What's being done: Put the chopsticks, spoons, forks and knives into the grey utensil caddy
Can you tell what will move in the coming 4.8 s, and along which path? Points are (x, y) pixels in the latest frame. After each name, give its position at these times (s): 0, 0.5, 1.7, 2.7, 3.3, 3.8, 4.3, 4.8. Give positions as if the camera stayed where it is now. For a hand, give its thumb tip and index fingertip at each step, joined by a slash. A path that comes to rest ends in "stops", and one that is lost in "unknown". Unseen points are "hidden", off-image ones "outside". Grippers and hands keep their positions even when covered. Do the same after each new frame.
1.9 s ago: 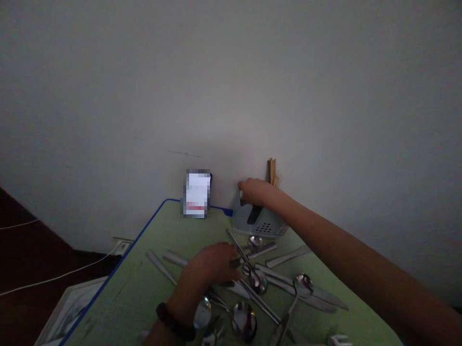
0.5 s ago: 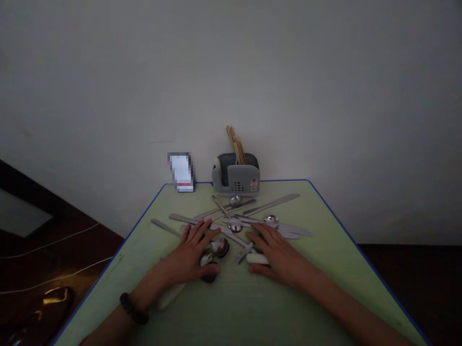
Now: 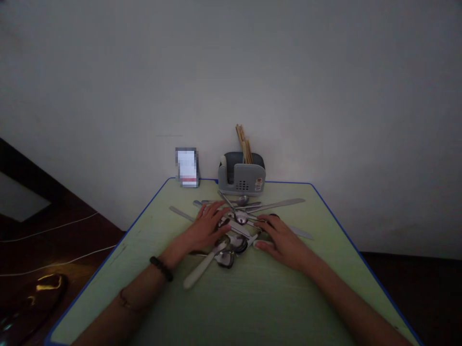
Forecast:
white-handled fork: (269, 246) (278, 247) (254, 211) (251, 188) (246, 187) (256, 165) (223, 160) (224, 165)
left hand: (229, 228)/(230, 210) (227, 223)/(230, 204) (228, 213)/(230, 214) (236, 194)/(235, 200) (229, 196)/(223, 208) (221, 189)/(218, 198) (219, 186)/(219, 167) (221, 191)/(222, 172)
right hand: (257, 241)/(253, 225) (265, 236)/(258, 222) (255, 214)/(252, 214) (264, 172)/(261, 180) (261, 173)/(256, 174) (266, 153)/(262, 150) (222, 144)/(221, 143) (221, 160)/(222, 158)

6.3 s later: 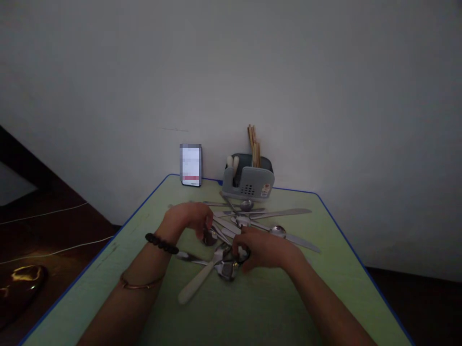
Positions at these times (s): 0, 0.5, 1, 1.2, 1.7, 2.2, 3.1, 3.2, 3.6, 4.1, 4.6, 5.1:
white-handled fork: (202, 277) (201, 278) (232, 247) (267, 218) (271, 215) (273, 220) (274, 210) (274, 212) (272, 208) (269, 208) (266, 205) (261, 200)
round steel spoon: (235, 210) (235, 210) (235, 210) (235, 210) (234, 213) (226, 218) (225, 213) (225, 213) (226, 211) (227, 215) stops
left hand: (196, 237)/(208, 227) (204, 233)/(210, 227) (209, 221)/(214, 214) (221, 219)/(228, 207) (220, 239)/(238, 213) (222, 228)/(231, 217) (221, 213)/(221, 211) (221, 212)/(221, 210) (221, 208)/(223, 207) (236, 212)/(237, 205) (249, 221)/(245, 212) (244, 209)/(242, 213)
right hand: (247, 272)/(236, 255) (218, 273)/(208, 268) (240, 249)/(237, 245) (269, 225)/(271, 226) (267, 218)/(266, 218) (268, 224)/(268, 224) (274, 212)/(275, 217) (274, 214)/(275, 220) (272, 210)/(273, 217) (270, 212)/(264, 212) (268, 210)/(267, 202) (270, 203)/(269, 197)

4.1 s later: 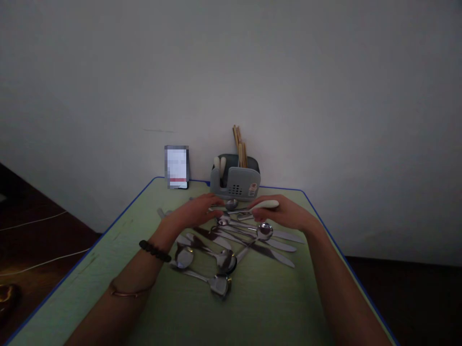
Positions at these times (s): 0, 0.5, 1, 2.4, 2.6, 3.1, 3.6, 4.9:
white-handled fork: (254, 207) (250, 204) (246, 199) (242, 200) (240, 199) (251, 172) (230, 153) hidden
left hand: (223, 213)/(224, 206) (233, 221)/(230, 212) (228, 209)/(227, 213) (231, 205)/(232, 204) (227, 201)/(223, 212) (212, 176)/(214, 174) (220, 162)/(218, 153) (218, 161)/(215, 157)
right hand: (254, 211)/(249, 211) (250, 209)/(250, 201) (253, 201)/(252, 196) (253, 205)/(247, 198) (252, 200)/(248, 194) (258, 171)/(257, 164) (230, 151)/(228, 143) unknown

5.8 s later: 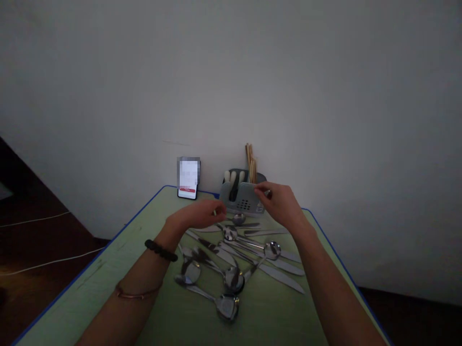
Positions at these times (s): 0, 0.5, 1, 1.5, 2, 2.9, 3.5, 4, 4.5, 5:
round steel spoon: (222, 272) (222, 272) (222, 272) (222, 272) (222, 272) (226, 272) (257, 215) (258, 213) (264, 215) (278, 209)
left hand: (224, 217)/(224, 217) (215, 233)/(222, 225) (216, 232)/(219, 230) (215, 237)/(217, 236) (223, 233)/(224, 236) (223, 244)/(225, 239) (242, 218)/(235, 222) (251, 208)/(248, 201) (248, 199)/(245, 194) (252, 213)/(248, 213)
right hand: (256, 190)/(252, 190) (268, 237)/(264, 229) (267, 244)/(261, 234) (265, 240)/(262, 234) (260, 246)/(257, 233) (242, 269)/(246, 271) (281, 212)/(279, 219) (265, 224)/(261, 231) (264, 219)/(265, 228) (280, 203)/(275, 208)

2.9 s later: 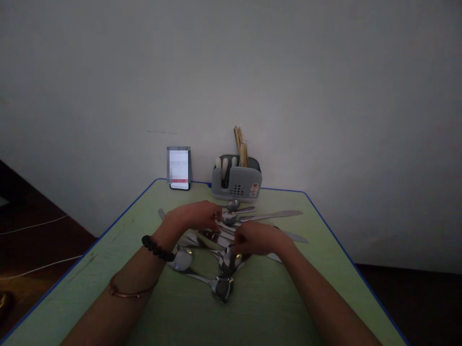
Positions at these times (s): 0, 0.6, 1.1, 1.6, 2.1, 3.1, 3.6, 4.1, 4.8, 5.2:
round steel spoon: (220, 254) (247, 195) (246, 191) (252, 192) (266, 184) (249, 185) (251, 184) (256, 186) (255, 162) (230, 156)
left hand: (217, 228)/(219, 223) (230, 197)/(225, 203) (237, 183)/(235, 179) (232, 175)/(230, 172) (239, 189)/(237, 192) (234, 187)/(221, 198) (235, 193)/(231, 199) (237, 201)/(228, 206) (217, 188)/(213, 195) (216, 182)/(217, 167)
right hand: (236, 249)/(241, 252) (271, 189)/(270, 197) (253, 200)/(250, 208) (252, 195)/(254, 205) (266, 176)/(263, 183) (272, 180)/(261, 180) (276, 172)/(271, 178) (279, 170)/(274, 184) (290, 150)/(279, 155) (232, 142)/(234, 150)

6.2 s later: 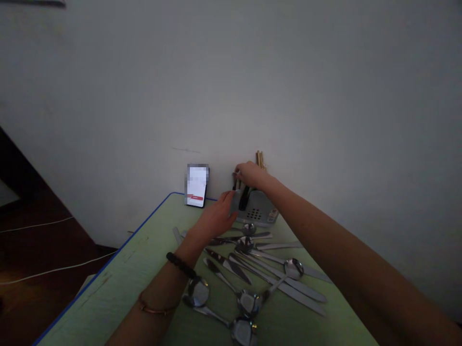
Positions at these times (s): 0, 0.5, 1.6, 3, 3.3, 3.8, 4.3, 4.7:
round steel spoon: (190, 270) (190, 270) (199, 267) (264, 219) (274, 234) (282, 226) (276, 223) (291, 215)
left hand: (236, 211)/(236, 192) (238, 219)/(237, 195) (205, 289)/(212, 275) (259, 203)/(253, 192) (240, 243)/(240, 242) (250, 238)/(247, 230) (256, 242)/(254, 226) (273, 248)/(265, 237)
right hand: (238, 176)/(237, 173) (275, 210)/(271, 209) (248, 314)/(249, 284) (281, 253)/(287, 265) (307, 219)/(300, 222) (302, 209)/(291, 214) (299, 210)/(288, 215) (336, 193)/(318, 203)

